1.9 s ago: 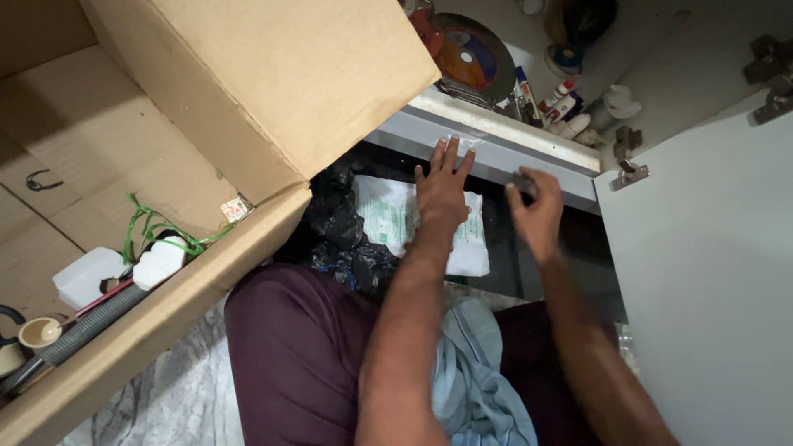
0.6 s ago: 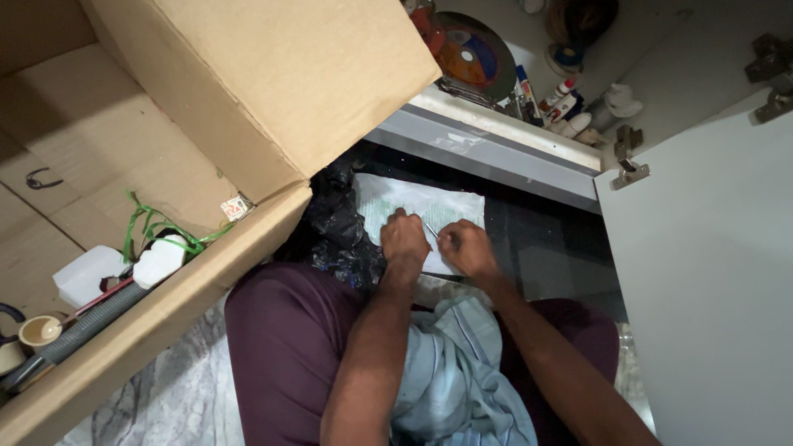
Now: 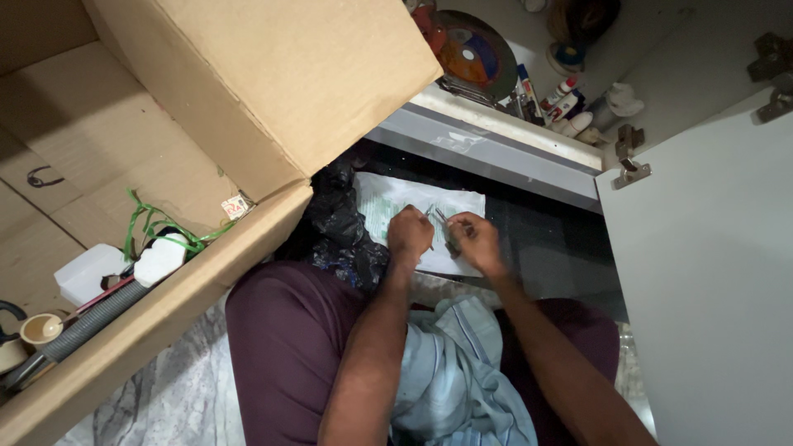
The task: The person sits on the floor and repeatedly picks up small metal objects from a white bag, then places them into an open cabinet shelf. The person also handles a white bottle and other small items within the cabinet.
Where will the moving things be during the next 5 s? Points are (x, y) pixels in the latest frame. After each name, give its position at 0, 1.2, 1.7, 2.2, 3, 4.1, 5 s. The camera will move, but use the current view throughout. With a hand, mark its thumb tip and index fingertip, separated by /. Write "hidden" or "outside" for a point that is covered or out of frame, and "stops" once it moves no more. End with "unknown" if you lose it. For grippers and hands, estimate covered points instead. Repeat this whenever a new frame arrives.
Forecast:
bunch of thin metal bits: (440, 218) (453, 225) (486, 198) (540, 139) hidden hidden hidden
left hand: (423, 217)/(419, 216) (444, 223)/(447, 225) (469, 182)/(473, 165) (474, 172)/(469, 158) (469, 177)/(467, 166) (482, 160)/(480, 152) (476, 162)/(476, 150)
right hand: (452, 227)/(449, 227) (458, 222)/(451, 224) (487, 204)/(482, 202) (536, 151)/(535, 153) (537, 125)/(540, 119) (527, 142)/(529, 132) (541, 126)/(539, 117)

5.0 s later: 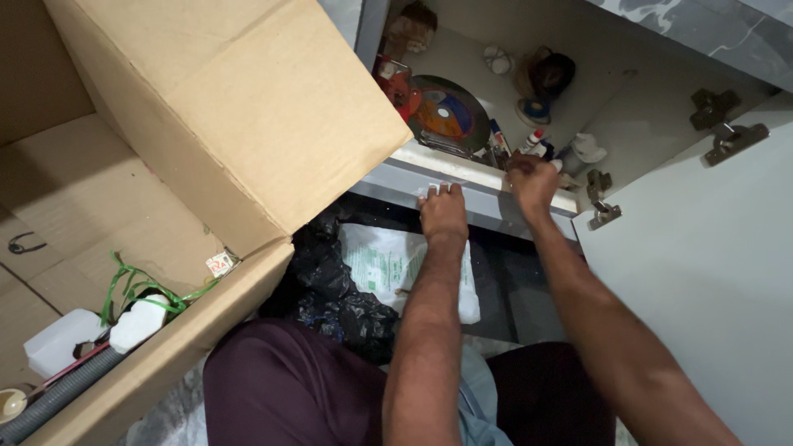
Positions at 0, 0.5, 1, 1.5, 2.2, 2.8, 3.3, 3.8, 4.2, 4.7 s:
small dark metal piece: (403, 292) (403, 292) (403, 292) (433, 290) (428, 293) (418, 300) (422, 283) (472, 238) (513, 176) hidden
left hand: (455, 204)/(454, 192) (453, 206)/(454, 194) (415, 279)/(412, 260) (401, 280)/(403, 281) (401, 287)/(404, 276) (399, 276)/(401, 275) (423, 266)/(422, 260) (450, 206)/(454, 172) (449, 217)/(452, 184) (464, 257)/(455, 183)
right hand: (512, 168)/(510, 159) (508, 191)/(514, 180) (445, 288)/(445, 280) (435, 291)/(435, 280) (430, 295)/(432, 281) (423, 298)/(421, 290) (435, 270)/(431, 268) (488, 236)/(484, 233) (516, 176)/(518, 176) (501, 159)/(502, 155)

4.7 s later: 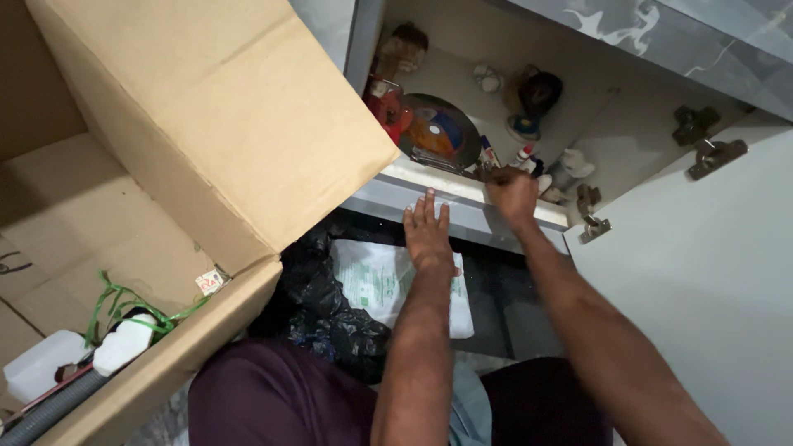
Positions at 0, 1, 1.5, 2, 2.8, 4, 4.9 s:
small metal screw: (410, 316) (410, 316) (410, 316) (416, 306) (425, 291) hidden hidden
left hand: (456, 275)/(445, 201) (456, 281)/(446, 200) (448, 267)/(445, 212) (396, 313)/(401, 309) (424, 286)/(421, 281) (444, 262)/(446, 208) (442, 242)/(448, 208)
right hand: (490, 177)/(492, 173) (510, 183)/(506, 173) (473, 258)/(476, 251) (424, 308)/(421, 297) (433, 278)/(429, 283) (512, 181)/(510, 176) (502, 175)/(506, 176)

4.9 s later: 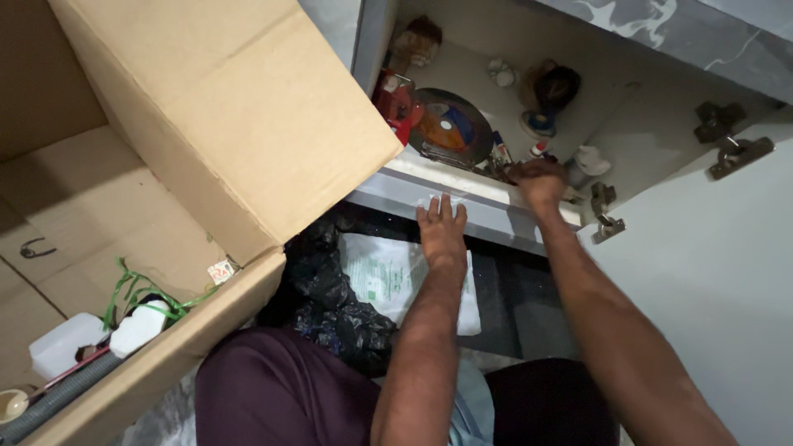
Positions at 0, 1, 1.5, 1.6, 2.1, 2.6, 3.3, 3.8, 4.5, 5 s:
left hand: (454, 236)/(460, 202) (454, 243)/(462, 200) (456, 243)/(464, 202) (455, 242)/(463, 202) (455, 249)/(463, 206) (465, 273)/(464, 201) (458, 267)/(464, 201) (450, 278)/(452, 215) (434, 264)/(432, 214) (456, 211)/(455, 171)
right hand: (517, 169)/(521, 171) (508, 173)/(520, 165) (493, 181)/(499, 194) (484, 186)/(494, 166) (483, 190)/(500, 170) (485, 191)/(498, 171) (480, 193)/(498, 173) (486, 193)/(507, 170) (507, 181)/(513, 171) (509, 189)/(514, 174)

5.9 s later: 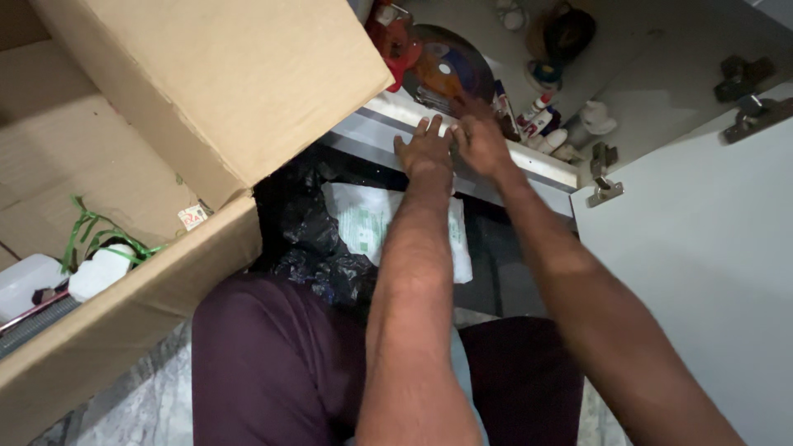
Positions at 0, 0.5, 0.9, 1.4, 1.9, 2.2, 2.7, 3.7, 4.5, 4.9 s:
small white bottle: (553, 141) (553, 141) (553, 141) (553, 141) (553, 141) (553, 141) (553, 141) (553, 139) (557, 136) (567, 133)
left hand: (445, 194)/(452, 131) (450, 199)/(452, 128) (451, 202)/(453, 128) (455, 203)/(454, 127) (454, 206)/(455, 127) (455, 206)/(456, 126) (453, 205)/(456, 127) (448, 210)/(453, 127) (445, 211)/(453, 126) (465, 199)/(450, 128)
right hand: (456, 130)/(461, 127) (460, 143)/(446, 124) (457, 137)/(456, 130) (459, 135)/(457, 136) (461, 133)/(461, 134) (460, 134)/(461, 136) (464, 145)/(471, 123) (555, 147)/(558, 129) (557, 143)/(567, 127) (564, 138)/(585, 124)

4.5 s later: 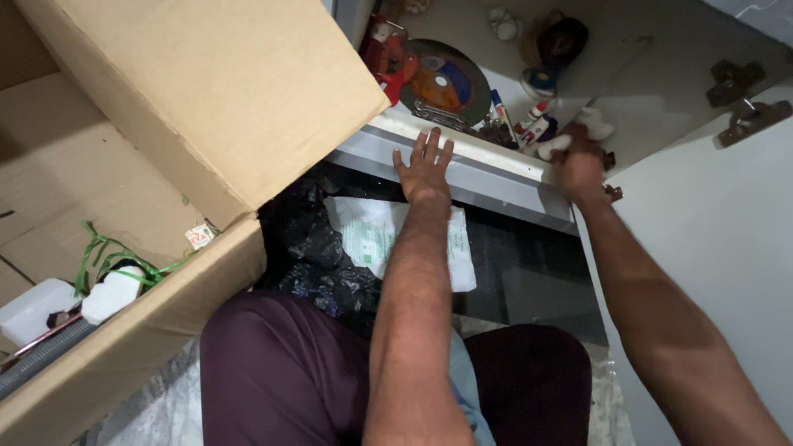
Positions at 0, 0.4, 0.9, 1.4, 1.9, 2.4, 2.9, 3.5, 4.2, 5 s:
small white bottle: (555, 146) (564, 144) (519, 197) (514, 194) (518, 195) (541, 197) (582, 116) (561, 148) (557, 150) (547, 144)
left hand: (446, 223)/(451, 140) (466, 211)/(448, 142) (523, 179)/(501, 200) (522, 182)/(500, 196) (520, 187)/(493, 178) (487, 177)/(487, 165) (492, 197)/(480, 164) (487, 188)/(488, 164) (486, 194)/(493, 162) (482, 206)/(493, 163)
right hand: (556, 152)/(565, 136) (562, 148)/(582, 133) (518, 208)/(526, 188) (516, 206)/(511, 194) (520, 205)/(522, 191) (540, 201)/(553, 192) (586, 134)/(596, 121) (556, 149)/(565, 137) (557, 151)/(563, 140) (540, 149)/(551, 137)

